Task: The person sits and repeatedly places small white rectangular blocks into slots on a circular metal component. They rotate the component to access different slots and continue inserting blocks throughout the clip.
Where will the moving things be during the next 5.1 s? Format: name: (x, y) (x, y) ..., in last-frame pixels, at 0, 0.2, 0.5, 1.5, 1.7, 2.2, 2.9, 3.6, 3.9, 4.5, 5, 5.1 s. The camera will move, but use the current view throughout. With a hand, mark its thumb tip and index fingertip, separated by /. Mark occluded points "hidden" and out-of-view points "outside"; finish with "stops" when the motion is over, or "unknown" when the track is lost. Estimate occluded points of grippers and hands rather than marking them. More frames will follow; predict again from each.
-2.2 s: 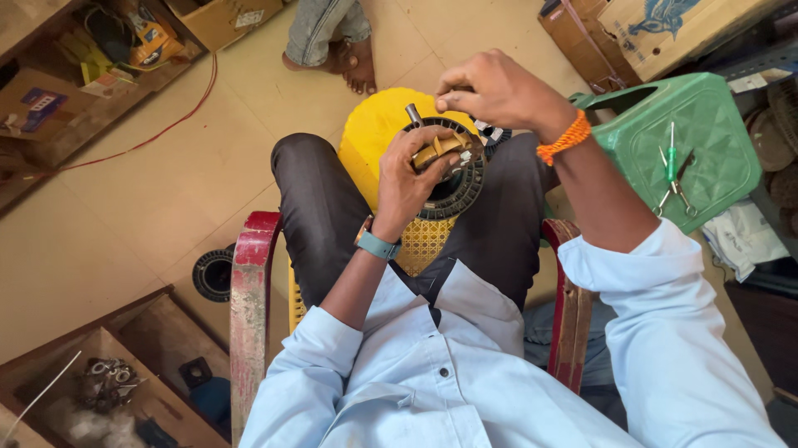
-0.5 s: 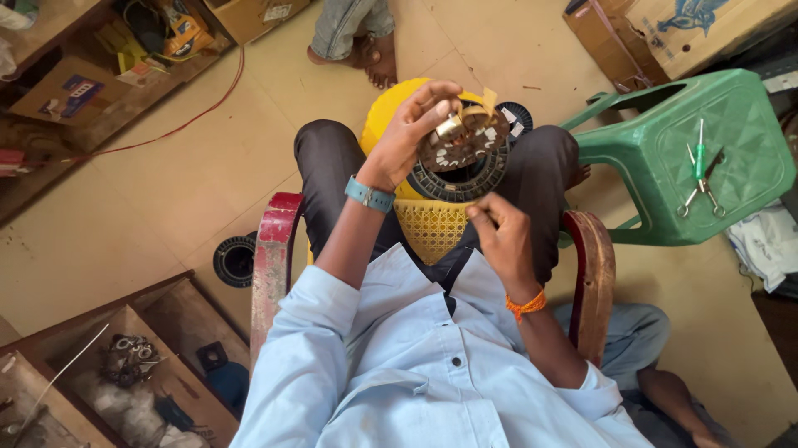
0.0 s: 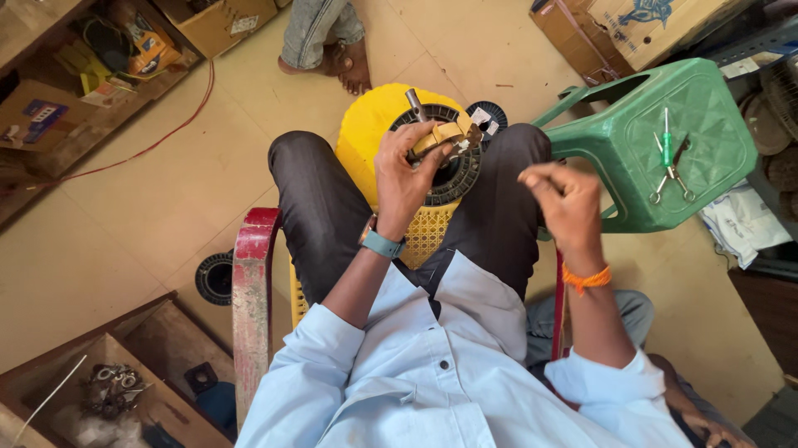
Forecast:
round metal motor stator with shaft and paper slot liners: (445, 139) (446, 138) (445, 138) (439, 141) (438, 140) (436, 141) (437, 138) (428, 135) (438, 134) stops
left hand: (448, 149)/(435, 125) (446, 147)/(434, 123) (447, 145)/(439, 116) (420, 102)/(400, 71) (418, 105)/(398, 57) (428, 113)/(430, 102) (430, 148)/(413, 101) (430, 142)/(403, 116) (435, 142)/(410, 113) (440, 136)/(402, 83) (428, 149)/(403, 103) (437, 154)/(412, 109)
right hand: (528, 177)/(523, 177) (533, 117)/(530, 113) (462, 63)/(463, 55) (420, 66)/(420, 57) (431, 75)/(439, 63) (465, 192)/(469, 197) (502, 147)/(497, 132) (456, 137)/(452, 90) (461, 120)/(453, 86) (452, 118)/(448, 100) (465, 163)/(461, 156) (451, 169)/(454, 158)

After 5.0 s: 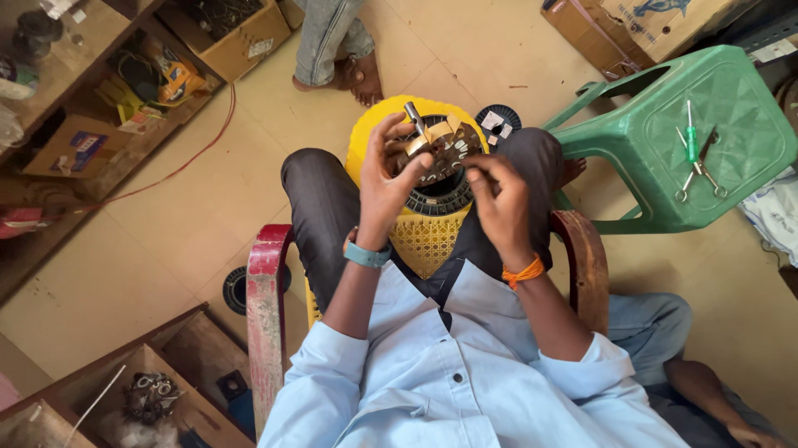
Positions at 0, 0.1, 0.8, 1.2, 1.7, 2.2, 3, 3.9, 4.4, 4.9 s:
left hand: (431, 159)/(404, 115) (440, 164)/(414, 120) (445, 153)/(425, 135) (445, 151)/(427, 136) (416, 118)/(414, 109) (426, 118)/(406, 72) (454, 168)/(434, 123) (428, 136)/(421, 110) (431, 122)/(428, 114) (428, 123)/(426, 116)
right hand: (470, 170)/(466, 164) (456, 177)/(458, 166) (504, 165)/(501, 162) (476, 88)/(490, 81) (438, 111)/(439, 105) (446, 95)/(452, 87) (480, 206)/(482, 203) (445, 110)/(442, 100) (464, 108)/(472, 100) unknown

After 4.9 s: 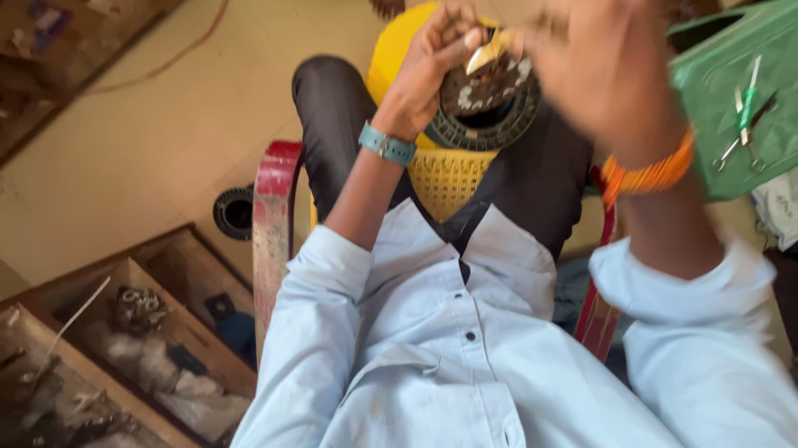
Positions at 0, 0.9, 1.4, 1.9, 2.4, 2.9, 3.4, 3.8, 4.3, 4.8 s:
round metal motor stator with shaft and paper slot liners: (486, 77) (502, 73) (501, 67) (499, 73) (500, 69) (503, 76) (503, 67) (502, 63) (498, 73) (497, 75)
left hand: (479, 37)/(477, 28) (506, 90)/(491, 55) (502, 81)/(486, 52) (485, 40)/(477, 8) (486, 34)/outside (495, 40)/(498, 27) (505, 85)/(487, 56) (500, 77)/(483, 56) (477, 43)/(472, 29) (494, 50)/(486, 25)

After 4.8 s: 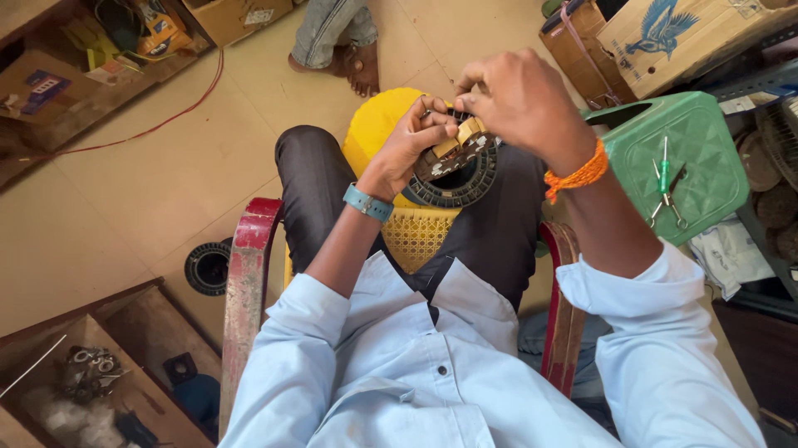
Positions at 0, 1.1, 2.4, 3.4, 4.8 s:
left hand: (449, 129)/(443, 110) (455, 145)/(445, 122) (463, 152)/(452, 130) (444, 115)/(437, 77) (474, 153)/(469, 120)
right hand: (458, 102)/(464, 92) (466, 197)/(469, 198) (466, 95)/(462, 91) (449, 103)/(453, 90) (461, 216)/(461, 213)

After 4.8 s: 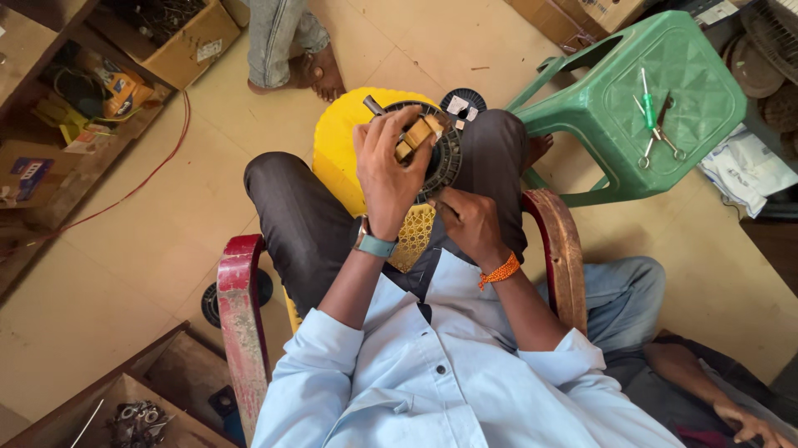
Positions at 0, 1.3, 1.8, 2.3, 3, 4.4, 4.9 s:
round metal motor stator with shaft and paper slot liners: (419, 134) (404, 140) (405, 136) (400, 136) (399, 140) (403, 154) (401, 147)
left hand: (429, 140)/(413, 108) (412, 136)/(398, 128) (412, 138)/(398, 130) (409, 137)/(394, 129) (395, 146)/(370, 116) (359, 175)/(337, 154) (361, 172)/(347, 148)
right hand: (439, 203)/(437, 200) (417, 127)/(410, 110) (427, 109)/(411, 96) (415, 124)/(407, 104) (420, 112)/(405, 97) (450, 157)/(446, 145) (439, 175)/(442, 162)

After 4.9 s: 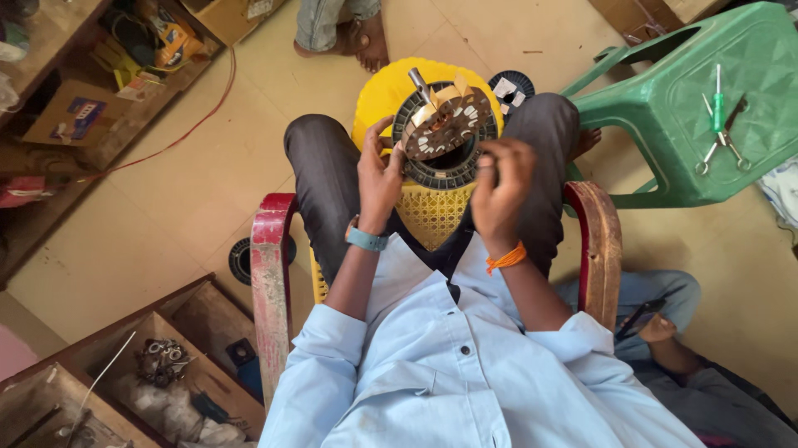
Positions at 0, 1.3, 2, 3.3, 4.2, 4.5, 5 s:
round metal motor stator with shaft and paper slot liners: (445, 123) (454, 115) (460, 108) (460, 110) (460, 109) (463, 106) (462, 115)
left hand: (401, 144)/(389, 118) (454, 123)/(439, 106) (460, 125)/(445, 103) (448, 82)/(445, 41) (459, 114)/(440, 100) (462, 116)/(445, 101) (435, 80)/(415, 56)
right hand: (482, 155)/(486, 142) (535, 121)/(535, 121) (442, 66)/(447, 62) (492, 135)/(501, 145) (531, 39)/(531, 37) (457, 32)/(463, 22) (449, 64)/(454, 53)

